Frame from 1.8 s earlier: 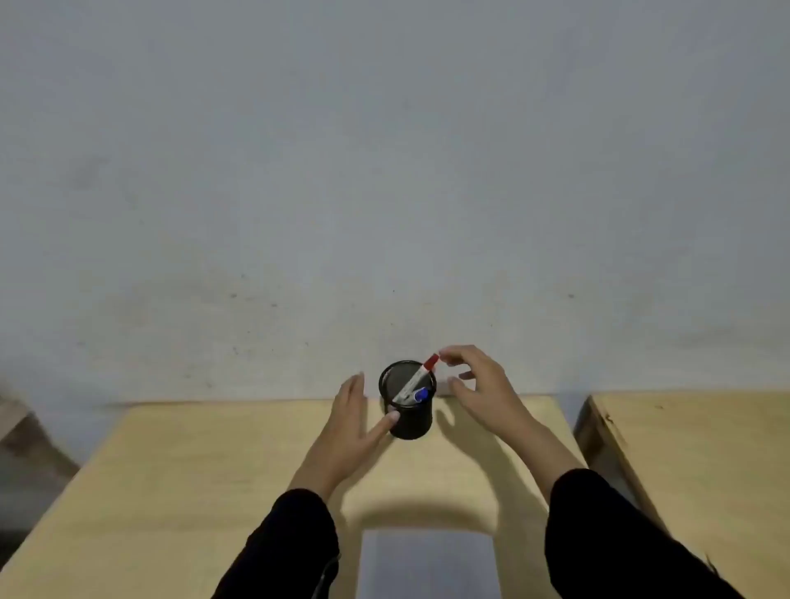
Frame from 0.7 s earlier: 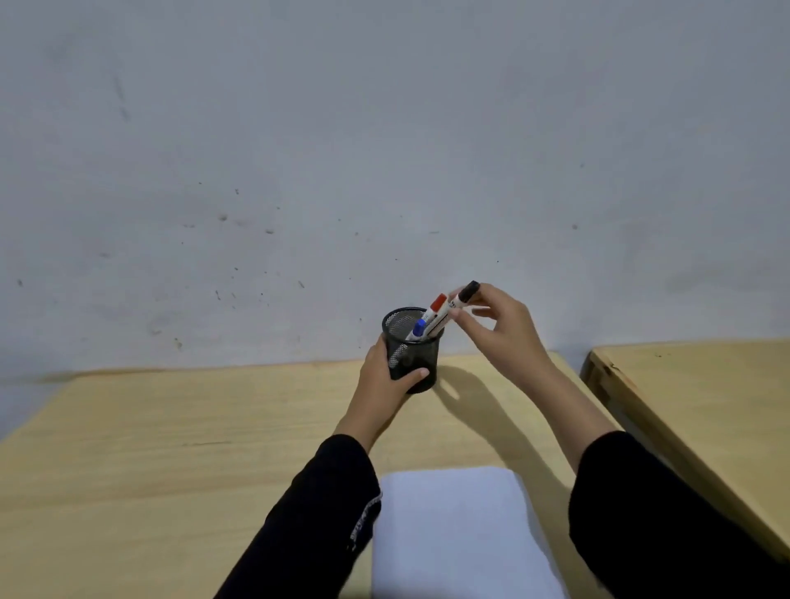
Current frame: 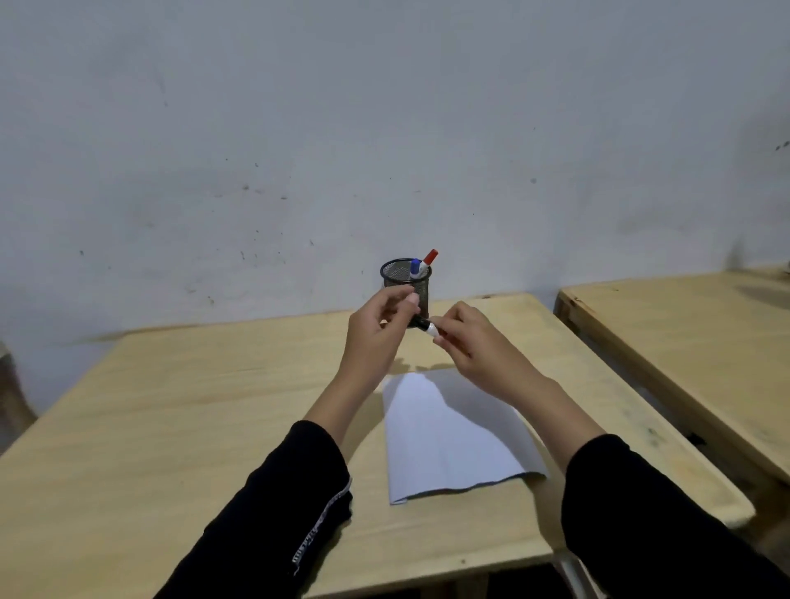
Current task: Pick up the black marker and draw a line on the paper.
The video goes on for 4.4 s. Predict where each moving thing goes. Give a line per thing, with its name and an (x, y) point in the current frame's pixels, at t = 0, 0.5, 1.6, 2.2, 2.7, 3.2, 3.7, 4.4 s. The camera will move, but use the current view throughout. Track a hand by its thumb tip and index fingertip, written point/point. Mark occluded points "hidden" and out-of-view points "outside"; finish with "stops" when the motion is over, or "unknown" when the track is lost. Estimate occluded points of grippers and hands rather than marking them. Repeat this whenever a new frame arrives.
black whiteboard marker: (432, 330) (414, 332) (487, 326) (441, 324) (424, 344) (420, 346) (439, 341) (469, 324)
black marker cap: (418, 322) (384, 324) (346, 371) (353, 376) (353, 376) (353, 376) (353, 376) (381, 352)
left hand: (414, 298)/(420, 294) (382, 316)/(386, 311) (350, 379)/(355, 376) (394, 420)/(393, 400) (398, 424)/(397, 400) (397, 425)/(398, 400) (400, 424)/(398, 402) (381, 353)/(382, 352)
right hand: (434, 335)/(426, 332) (436, 339)/(431, 333) (445, 325)/(446, 323) (402, 331)/(403, 333) (392, 363)/(396, 362) (391, 364)/(393, 364) (403, 349)/(406, 349) (431, 328)/(430, 327)

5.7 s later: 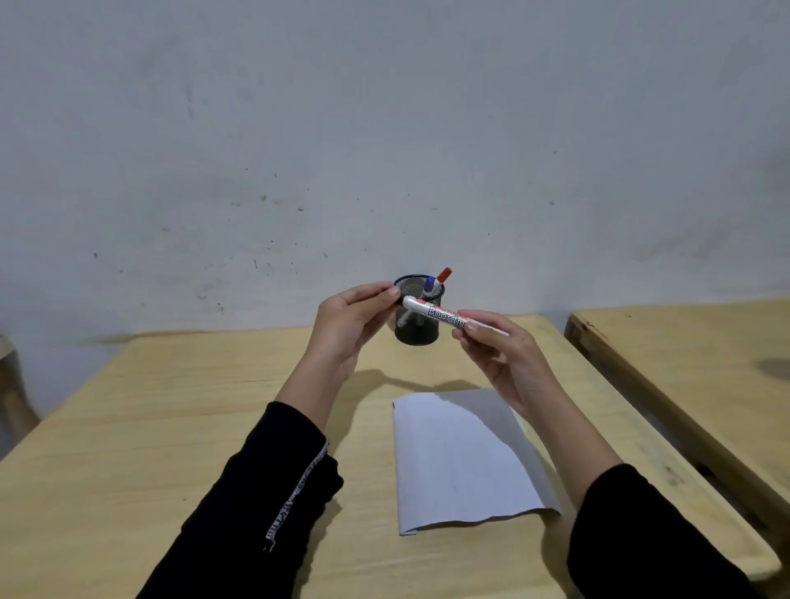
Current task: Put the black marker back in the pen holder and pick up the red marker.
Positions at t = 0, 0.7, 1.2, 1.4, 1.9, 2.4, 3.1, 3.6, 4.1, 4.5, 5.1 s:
black whiteboard marker: (444, 316) (479, 277) (453, 272) (442, 285) (426, 289) (430, 287) (415, 303) stops
red whiteboard marker: (432, 289) (432, 289) (432, 289) (432, 289) (432, 289) (432, 289) (430, 259) (445, 292) (435, 365) (423, 327) (433, 332)
black marker cap: (397, 299) (500, 242) (476, 254) (463, 268) (439, 275) (440, 269) (404, 290) stops
red marker cap: (444, 274) (444, 274) (444, 274) (444, 274) hidden hidden (445, 239) (453, 264) (429, 327) (383, 309) (382, 331)
left hand: (398, 294)/(396, 284) (422, 287)/(412, 278) (430, 330)/(411, 300) (425, 329)/(408, 302) (425, 326)/(410, 300) (426, 325)/(409, 299) (426, 323)/(410, 303) (407, 274)/(414, 279) (428, 331)/(432, 317) (380, 309)/(380, 300) (380, 333)/(379, 328)
right hand: (465, 327)/(456, 315) (455, 304)/(469, 284) (446, 274)/(445, 273) (436, 288)/(443, 278) (436, 290)/(437, 289) (427, 281)/(436, 276) (433, 248)/(439, 242) (441, 276)/(447, 270) (424, 345)/(423, 330) (436, 342)/(431, 327) (444, 329)/(451, 325)

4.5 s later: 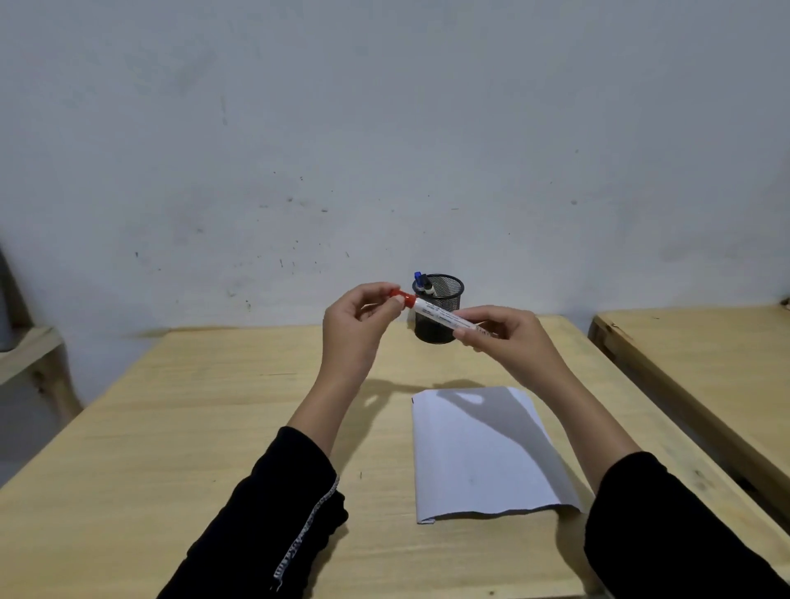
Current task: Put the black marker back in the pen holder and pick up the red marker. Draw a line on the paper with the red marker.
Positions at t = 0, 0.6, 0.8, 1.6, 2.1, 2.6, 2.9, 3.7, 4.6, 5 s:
red whiteboard marker: (442, 316) (448, 321) (458, 321) (476, 318) (479, 335) (459, 353) (462, 365) (455, 366) (476, 365) (475, 361)
red marker cap: (402, 298) (401, 320) (414, 321) (386, 353) (381, 381) (382, 385) (382, 385) (382, 385) (384, 378) (385, 375)
left hand: (400, 298)/(400, 289) (399, 322)/(398, 317) (411, 326)/(409, 320) (379, 352)/(385, 357) (389, 383)/(379, 383) (429, 432)/(420, 429) (433, 439)/(429, 413) (432, 441)/(430, 419) (409, 398)/(405, 380) (380, 374)/(388, 374)
right hand: (455, 331)/(450, 316) (463, 319)/(470, 315) (456, 315)/(458, 312) (454, 316)/(455, 311) (452, 330)/(452, 329) (426, 356)/(431, 354) (432, 368)/(437, 366) (425, 372)/(434, 370) (442, 361)/(446, 359) (441, 355)/(443, 353)

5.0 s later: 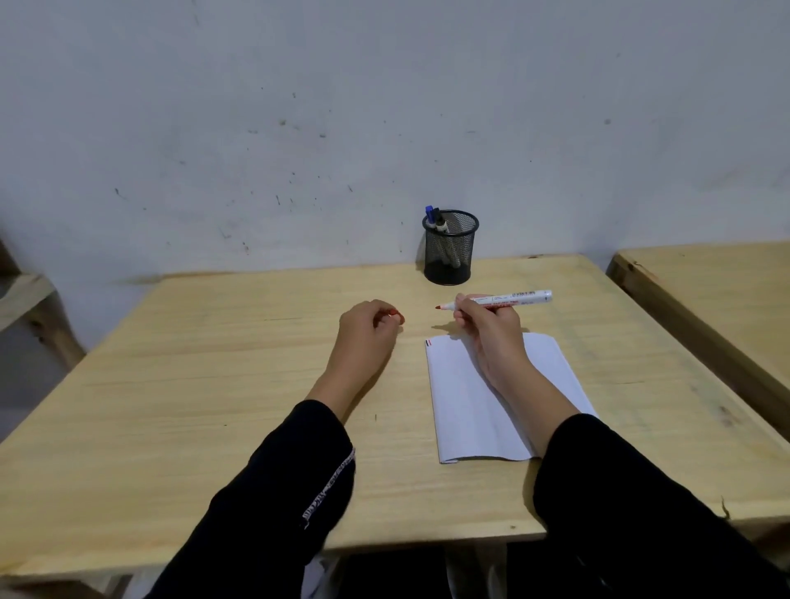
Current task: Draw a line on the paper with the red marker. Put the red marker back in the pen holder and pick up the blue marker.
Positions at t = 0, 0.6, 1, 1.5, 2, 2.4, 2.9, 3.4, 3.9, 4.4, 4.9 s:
red whiteboard marker: (496, 300) (523, 283) (524, 286) (500, 259) (491, 237) (508, 178) (478, 198) (468, 208) (464, 225) stops
blue whiteboard marker: (437, 232) (437, 232) (437, 232) (437, 232) (437, 232) (437, 232) (437, 232) (437, 232) (432, 228) (446, 208) (473, 184)
red marker cap: (397, 317) (448, 286) (460, 288) (438, 260) (471, 186) (527, 153) (488, 182) (470, 195) (463, 195) stops
blue marker cap: (430, 212) (430, 212) (430, 212) (430, 212) (430, 212) (430, 212) (430, 212) (430, 212) (429, 213) (453, 187) (491, 155)
left hand: (392, 317)/(400, 317) (442, 287)/(454, 288) (454, 282)/(467, 287) (432, 259)/(440, 256) (476, 179)/(473, 178) (451, 253)/(436, 255) (464, 262)/(438, 248) (466, 258)/(438, 243) (461, 261)/(441, 241) (464, 258)/(439, 240) (423, 207)/(427, 200)
right hand: (458, 295)/(459, 294) (475, 276)/(479, 275) (475, 279)/(480, 278) (502, 254)/(505, 253) (479, 270)/(484, 259) (483, 211)/(493, 198) (467, 217)/(471, 210) (470, 213)/(469, 203) (427, 226)/(432, 219) (437, 198)/(441, 202) (468, 164)/(471, 164)

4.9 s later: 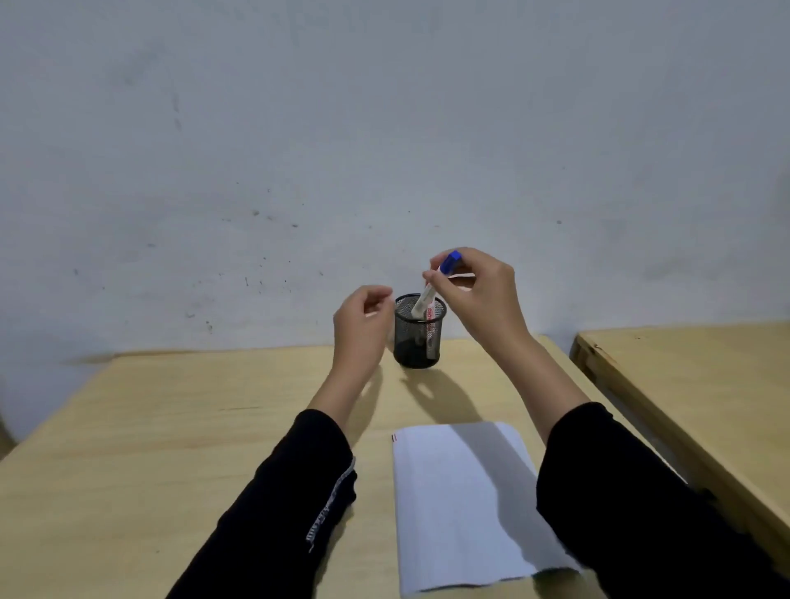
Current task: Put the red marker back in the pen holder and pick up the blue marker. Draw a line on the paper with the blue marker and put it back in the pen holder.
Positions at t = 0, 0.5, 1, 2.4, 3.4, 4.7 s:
blue whiteboard marker: (436, 283) (428, 373) (435, 355) (472, 382) (448, 398) (461, 395)
blue marker cap: (451, 262) (429, 347) (370, 348) (354, 421) (355, 431) (355, 431)
left hand: (388, 300)/(393, 293) (429, 350)/(433, 343) (358, 341)/(361, 336) (359, 424)/(354, 429) (412, 481)/(395, 487) (410, 480)/(401, 469)
right hand: (429, 268)/(433, 267) (426, 362)/(416, 358) (450, 376)/(445, 359) (444, 380)/(445, 381) (415, 409)/(424, 405) (426, 396)/(434, 394)

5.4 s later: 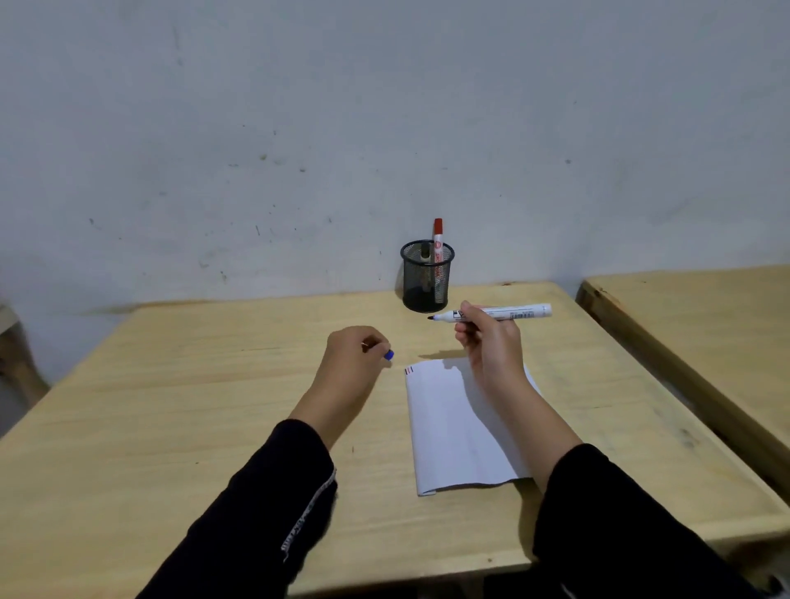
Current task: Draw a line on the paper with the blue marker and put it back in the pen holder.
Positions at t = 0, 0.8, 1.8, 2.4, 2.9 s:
blue whiteboard marker: (491, 314) (487, 314) (469, 270) (455, 232) (443, 256)
blue marker cap: (388, 354) (432, 322) (464, 224) (468, 209) (449, 236)
left hand: (381, 346)/(389, 354) (427, 318)/(432, 319) (452, 212)/(452, 233) (447, 290)/(422, 262) (441, 288)/(417, 267)
right hand: (460, 305)/(463, 309) (454, 306)/(457, 313) (462, 281)/(464, 271) (449, 227)/(446, 233) (436, 252)/(439, 251)

